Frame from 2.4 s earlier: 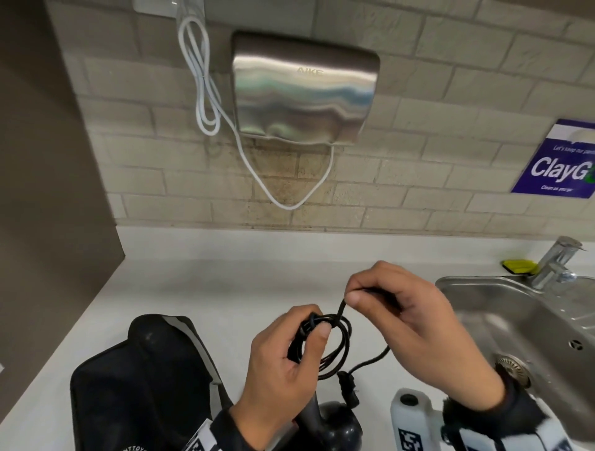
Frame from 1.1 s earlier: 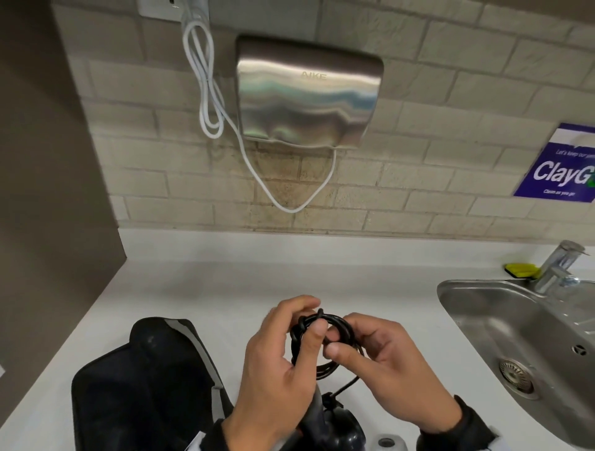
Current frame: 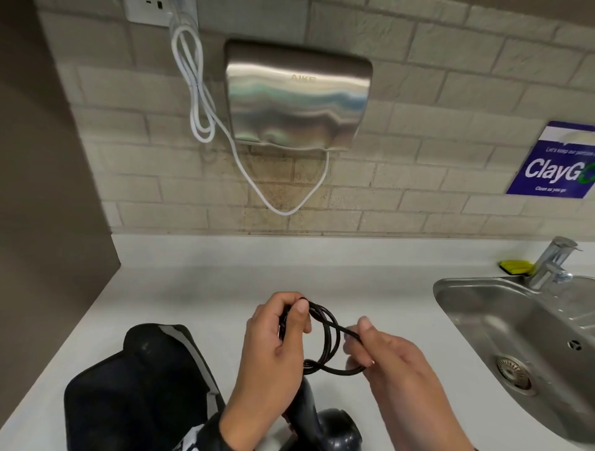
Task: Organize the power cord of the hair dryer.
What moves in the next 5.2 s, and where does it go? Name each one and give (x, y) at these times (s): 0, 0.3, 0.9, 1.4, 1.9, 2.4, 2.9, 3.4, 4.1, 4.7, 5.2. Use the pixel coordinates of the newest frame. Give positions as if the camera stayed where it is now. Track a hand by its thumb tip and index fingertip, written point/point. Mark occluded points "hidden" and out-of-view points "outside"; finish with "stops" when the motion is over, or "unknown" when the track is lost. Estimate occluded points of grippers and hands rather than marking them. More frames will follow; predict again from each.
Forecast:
black power cord: (316, 337) (312, 334) (317, 339) (319, 341) (298, 333) (310, 335) (322, 347) (317, 344) (306, 329) stops
left hand: (301, 300)/(310, 315) (301, 296)/(310, 307) (311, 313)/(314, 310) (303, 314)/(310, 309) (275, 296)/(282, 300) (297, 305)/(306, 308) (354, 353)/(333, 329) (316, 313)/(312, 310) (302, 300)/(303, 308) (306, 304)/(302, 299) (302, 306)/(300, 299)
right hand: (364, 330)/(357, 373) (388, 391)/(362, 356) (403, 375)/(385, 321) (401, 321)/(361, 303) (365, 321)/(336, 311) (390, 304)/(373, 308) (372, 255)/(357, 263) (343, 327)/(322, 327) (313, 356)/(335, 331) (379, 341)/(358, 369) (351, 400)/(364, 399)

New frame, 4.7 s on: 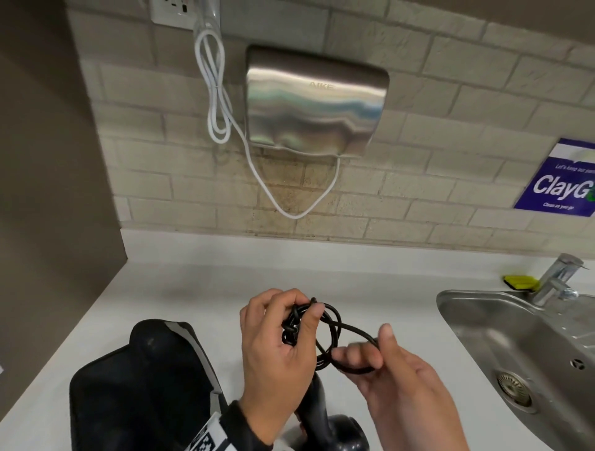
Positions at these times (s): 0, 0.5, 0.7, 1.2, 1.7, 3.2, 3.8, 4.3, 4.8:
black hair dryer: (327, 431) (325, 432) (326, 431) (326, 421) (329, 421) (334, 423) (338, 424) (334, 419) (348, 431)
black power cord: (319, 335) (318, 334) (318, 335) (317, 329) (318, 336) (333, 338) (332, 332) (329, 328) (342, 330)
left hand: (318, 307)/(313, 302) (314, 309)/(312, 302) (312, 310)/(310, 304) (311, 308)/(318, 297) (338, 330)/(325, 312) (323, 319)/(323, 315) (328, 310)/(336, 302) (322, 300)/(332, 318) (336, 311)/(333, 329)
right hand: (393, 348)/(368, 375) (358, 406)/(373, 405) (351, 395)/(377, 387) (425, 325)/(382, 326) (402, 270)/(374, 286) (323, 357)/(327, 332) (330, 348)/(336, 344) (336, 344)/(333, 336) (350, 339)/(348, 353)

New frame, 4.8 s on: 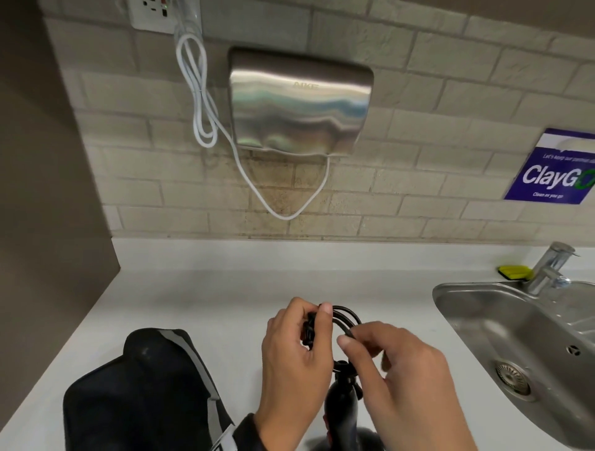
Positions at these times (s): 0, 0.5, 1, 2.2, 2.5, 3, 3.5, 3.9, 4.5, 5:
black hair dryer: (343, 432) (341, 436) (343, 437) (345, 440) (346, 441) (338, 436) (339, 435) (347, 440) (343, 441) (333, 442)
black power cord: (335, 330) (337, 333) (340, 335) (342, 342) (338, 338) (324, 337) (324, 337) (335, 349) (333, 346) (327, 340)
left hand: (328, 311)/(326, 330) (331, 313)/(339, 301) (333, 311)/(343, 311) (333, 312)/(341, 314) (333, 315)/(336, 304) (329, 322)/(322, 312) (323, 315)/(317, 319) (330, 320)/(327, 326) (324, 315)/(326, 326) (321, 308)/(320, 320)
right hand: (343, 339)/(341, 353) (340, 368)/(338, 344) (347, 365)/(360, 355) (432, 338)/(404, 296) (403, 315)/(396, 290) (388, 311)/(384, 317) (348, 393)/(345, 378) (358, 322)/(361, 316) (346, 331)/(333, 321) (316, 394)/(344, 324)

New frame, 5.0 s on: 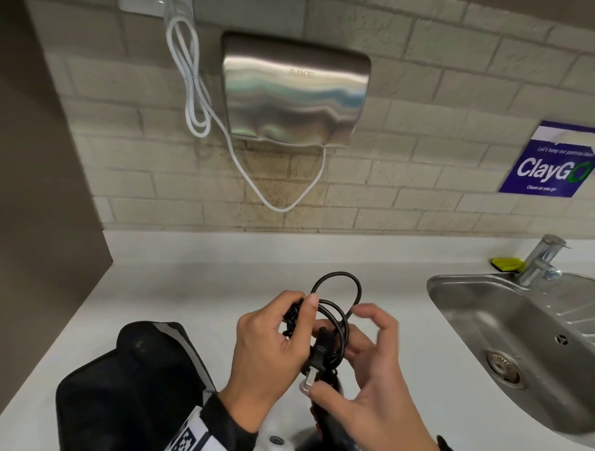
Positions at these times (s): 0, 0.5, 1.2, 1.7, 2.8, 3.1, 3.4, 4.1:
black hair dryer: (329, 432) (331, 428) (332, 426) (337, 430) (336, 429) (338, 430) (341, 431) (333, 411)
black power cord: (323, 332) (318, 328) (321, 330) (325, 343) (326, 343) (325, 343) (326, 349) (325, 348)
left hand: (317, 300)/(316, 312) (310, 298)/(309, 304) (312, 303)/(328, 290) (333, 330)/(337, 307) (332, 333)/(329, 308) (330, 328)/(329, 306) (329, 325)/(330, 310) (328, 322)/(328, 321)
right hand: (311, 385)/(340, 315) (345, 329)/(339, 311) (390, 301)/(354, 307) (409, 241)/(380, 250) (329, 327)/(327, 311) (339, 311)/(333, 300) (340, 326)/(332, 329) (317, 423)/(309, 347)

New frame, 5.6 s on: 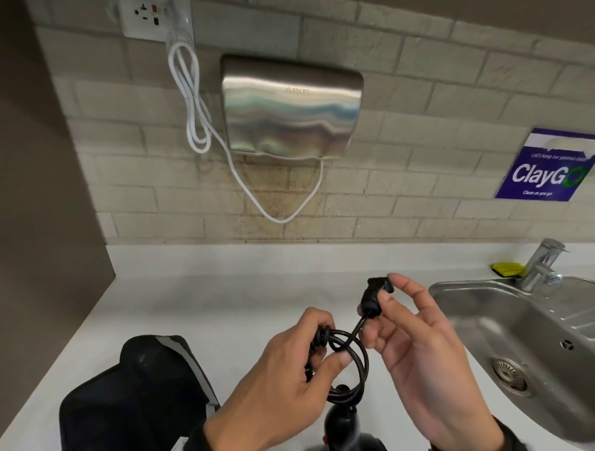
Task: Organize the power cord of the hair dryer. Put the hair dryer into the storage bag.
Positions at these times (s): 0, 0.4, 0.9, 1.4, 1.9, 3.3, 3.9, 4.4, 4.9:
black hair dryer: (343, 435) (344, 439) (343, 443) (344, 445) (340, 442) (329, 434) (326, 440) (429, 346) hidden
black power cord: (337, 361) (338, 362) (331, 367) (329, 371) (328, 368) (318, 352) (364, 395) outside hidden
left hand: (350, 357)/(337, 346) (340, 352)/(327, 351) (340, 343)/(316, 355) (338, 344)/(308, 360) (330, 336)/(332, 331) (326, 330)/(330, 316) (365, 381)/(364, 351) outside/(300, 413) unknown
right hand: (381, 304)/(380, 273) (376, 298)/(370, 283) (349, 331)/(332, 320) (342, 335)/(332, 328) (337, 360)/(330, 367) (346, 398)/outside (407, 385)/(364, 356) (412, 402)/(396, 381) unknown

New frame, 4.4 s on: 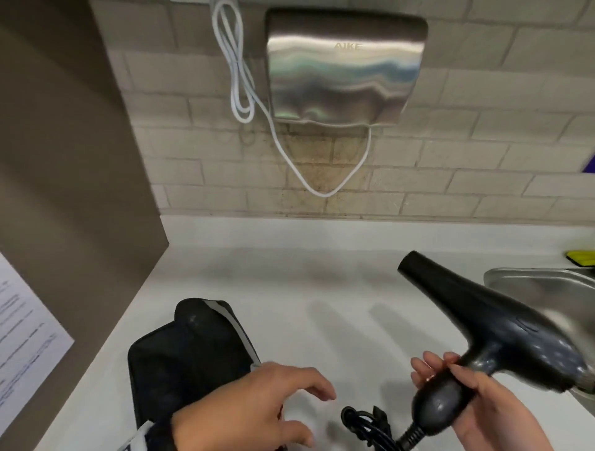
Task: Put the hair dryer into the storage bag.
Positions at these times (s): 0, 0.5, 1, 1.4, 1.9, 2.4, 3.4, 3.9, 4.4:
black hair dryer: (493, 335) hidden hidden hidden hidden hidden (264, 343) (252, 347) (250, 340)
black foil-lined storage bag: (191, 363) hidden hidden hidden hidden hidden (236, 388) (273, 384) (268, 374)

